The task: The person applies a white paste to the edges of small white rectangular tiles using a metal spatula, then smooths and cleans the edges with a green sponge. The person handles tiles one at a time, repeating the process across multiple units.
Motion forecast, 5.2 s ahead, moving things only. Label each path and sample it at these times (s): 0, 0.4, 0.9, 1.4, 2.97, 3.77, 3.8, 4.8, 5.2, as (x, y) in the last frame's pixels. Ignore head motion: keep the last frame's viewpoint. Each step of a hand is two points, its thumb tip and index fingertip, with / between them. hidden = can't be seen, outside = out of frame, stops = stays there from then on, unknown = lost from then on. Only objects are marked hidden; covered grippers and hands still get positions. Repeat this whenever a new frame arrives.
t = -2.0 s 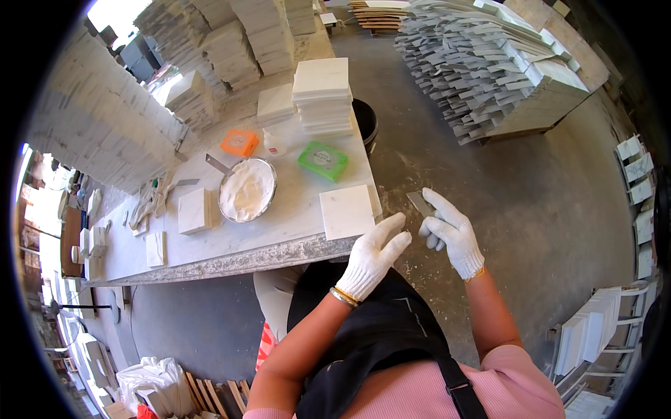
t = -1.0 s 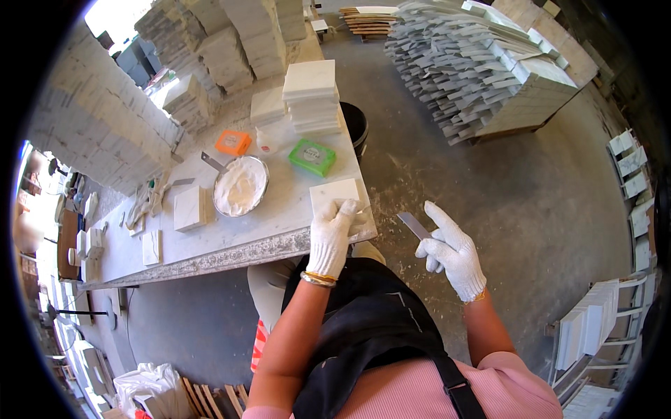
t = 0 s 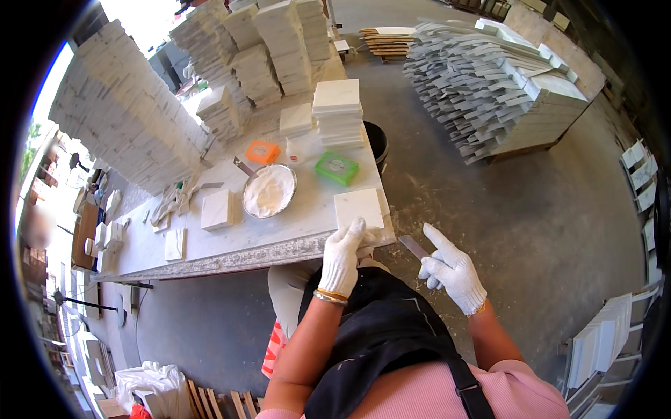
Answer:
white square marble tile: (359, 208) (359, 208) (359, 208) (359, 213) (375, 257) (372, 261) (371, 260) (358, 259) (361, 255)
flat metal spatula blade: (414, 247) (414, 237) (428, 224) (377, 222) (384, 207) (393, 237) (391, 236) (419, 243) (370, 286)
left hand: (357, 220)/(369, 236) (361, 222)/(343, 200) (391, 264)/(389, 243) (348, 231)/(335, 220) (354, 259)/(370, 255) (343, 265)/(364, 260) (343, 265)/(364, 261) (326, 264)/(351, 257) (335, 265)/(355, 257)
right hand: (429, 262)/(429, 229) (426, 249)/(421, 246) (435, 235)/(431, 235) (387, 227)/(384, 229) (396, 212)/(389, 216) (410, 248)/(405, 232) (408, 247)/(402, 231) (428, 257)/(422, 246) (383, 284)/(378, 284)

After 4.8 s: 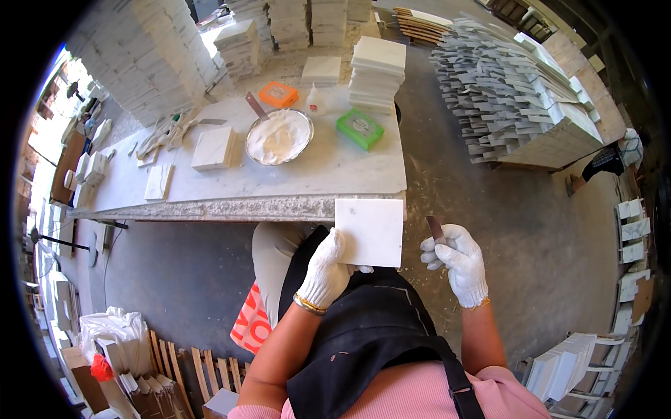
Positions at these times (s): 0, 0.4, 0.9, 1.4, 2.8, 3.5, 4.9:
white square marble tile: (369, 231) (374, 228) (351, 220) (334, 208) (293, 195) (287, 185) (286, 184)
flat metal spatula blade: (435, 228) (377, 264) (417, 210) (354, 226) (343, 153) (307, 148) (304, 145)
left hand: (332, 230)/(359, 228) (345, 233)/(363, 229) (315, 226)/(343, 216) (308, 221)/(334, 208) (280, 191)/(287, 181) (275, 183)/(283, 177) (274, 182)/(283, 177)
right hand: (442, 245)/(436, 232) (393, 265)/(385, 264) (426, 218)/(418, 217) (364, 231)/(363, 227) (350, 157)/(347, 152) (312, 139)/(311, 139) (306, 137)/(306, 134)

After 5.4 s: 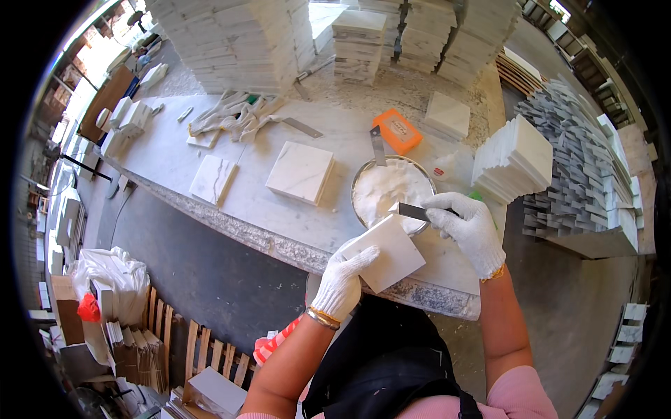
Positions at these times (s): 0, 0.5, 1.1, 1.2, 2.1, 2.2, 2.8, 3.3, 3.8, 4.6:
small white glue bottle: (443, 167) (443, 167) (443, 167) (443, 167) (451, 165) (450, 165) (434, 215) (432, 220) (431, 220) (453, 181)
right hand: (433, 213)/(426, 206) (435, 214)/(432, 203) (434, 224)/(428, 216) (436, 225)/(429, 218) (443, 173)/(447, 165) (437, 172)/(438, 166) (439, 229)/(434, 204) (433, 234)/(430, 212) (433, 234)/(430, 210) (453, 189)/(453, 175)

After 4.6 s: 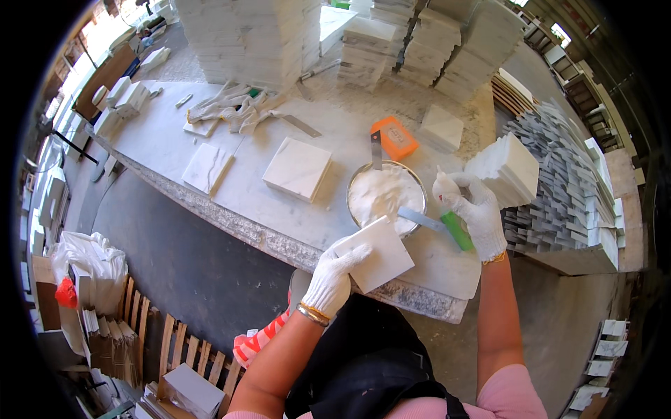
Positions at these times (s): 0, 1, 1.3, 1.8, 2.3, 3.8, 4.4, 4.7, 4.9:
white square marble tile: (375, 255) (375, 254) (375, 254) (375, 254) (374, 254) (452, 282) (469, 283) stops
flat metal spatula blade: (421, 219) (415, 216) (413, 216) (410, 219) (421, 212) (494, 315) (483, 285) stops
small white glue bottle: (445, 189) (425, 165) stops
left hand: (365, 249)/(369, 239) (363, 250)/(366, 237) (364, 249)/(365, 238) (363, 250)/(365, 239) (363, 248)/(366, 236) (459, 271)/(454, 256) (448, 310)/(462, 271) (442, 306)/(459, 269) (443, 305)/(458, 269)
right hand: (444, 196)/(444, 183) (426, 223)/(428, 210) (418, 217)/(415, 213) (423, 224)/(419, 213) (432, 224)/(431, 212) (489, 326)/(487, 318) (482, 290)/(480, 280) (480, 294)/(479, 283) (479, 300)/(479, 286)

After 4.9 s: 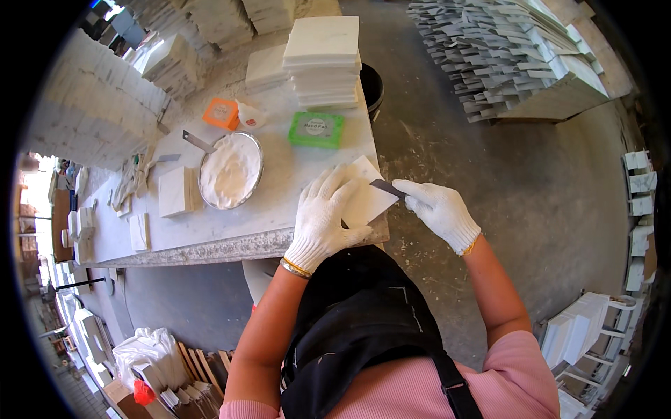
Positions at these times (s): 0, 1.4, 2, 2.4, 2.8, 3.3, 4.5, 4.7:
flat metal spatula blade: (388, 189) (379, 191) (373, 202) (404, 244) (388, 245) (427, 219) (250, 187) (250, 187)
left hand: (363, 228)/(354, 183) (363, 228)/(355, 182) (362, 226)/(353, 180) (385, 275)/(386, 247) (393, 260)/(393, 260) (386, 256)/(383, 251) (378, 218)/(362, 174) (375, 220)/(362, 178)
right hand: (409, 201)/(398, 185) (404, 200)/(390, 185) (395, 213)/(383, 199) (416, 258)/(416, 231) (397, 261)/(403, 226) (425, 244)/(431, 213) (313, 145)/(311, 113) (327, 149)/(325, 116)

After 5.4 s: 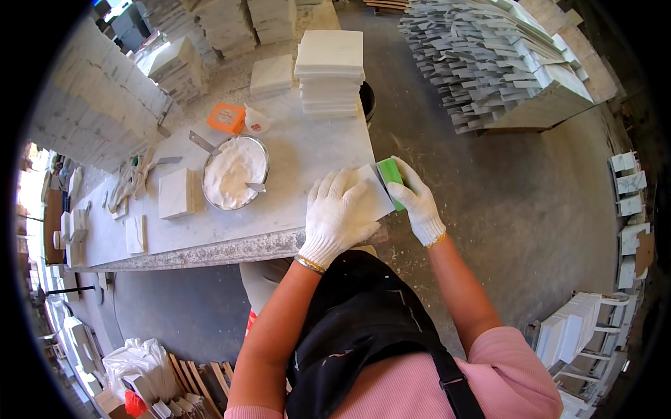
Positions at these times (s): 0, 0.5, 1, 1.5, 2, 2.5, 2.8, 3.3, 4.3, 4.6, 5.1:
green sponge block: (391, 181) (401, 198) (400, 198) (396, 191) (399, 196) (397, 199) (401, 202) (397, 194) (406, 190) (403, 184) (403, 181)
right hand: (393, 188)/(393, 162) (401, 200)/(402, 177) (398, 204)/(403, 176) (397, 196)/(398, 177) (396, 203)/(402, 176) (394, 209)/(402, 179) (397, 207)/(403, 180) (393, 207)/(401, 177) (412, 189)/(408, 173) (400, 183)/(409, 165) (398, 185)/(414, 162)

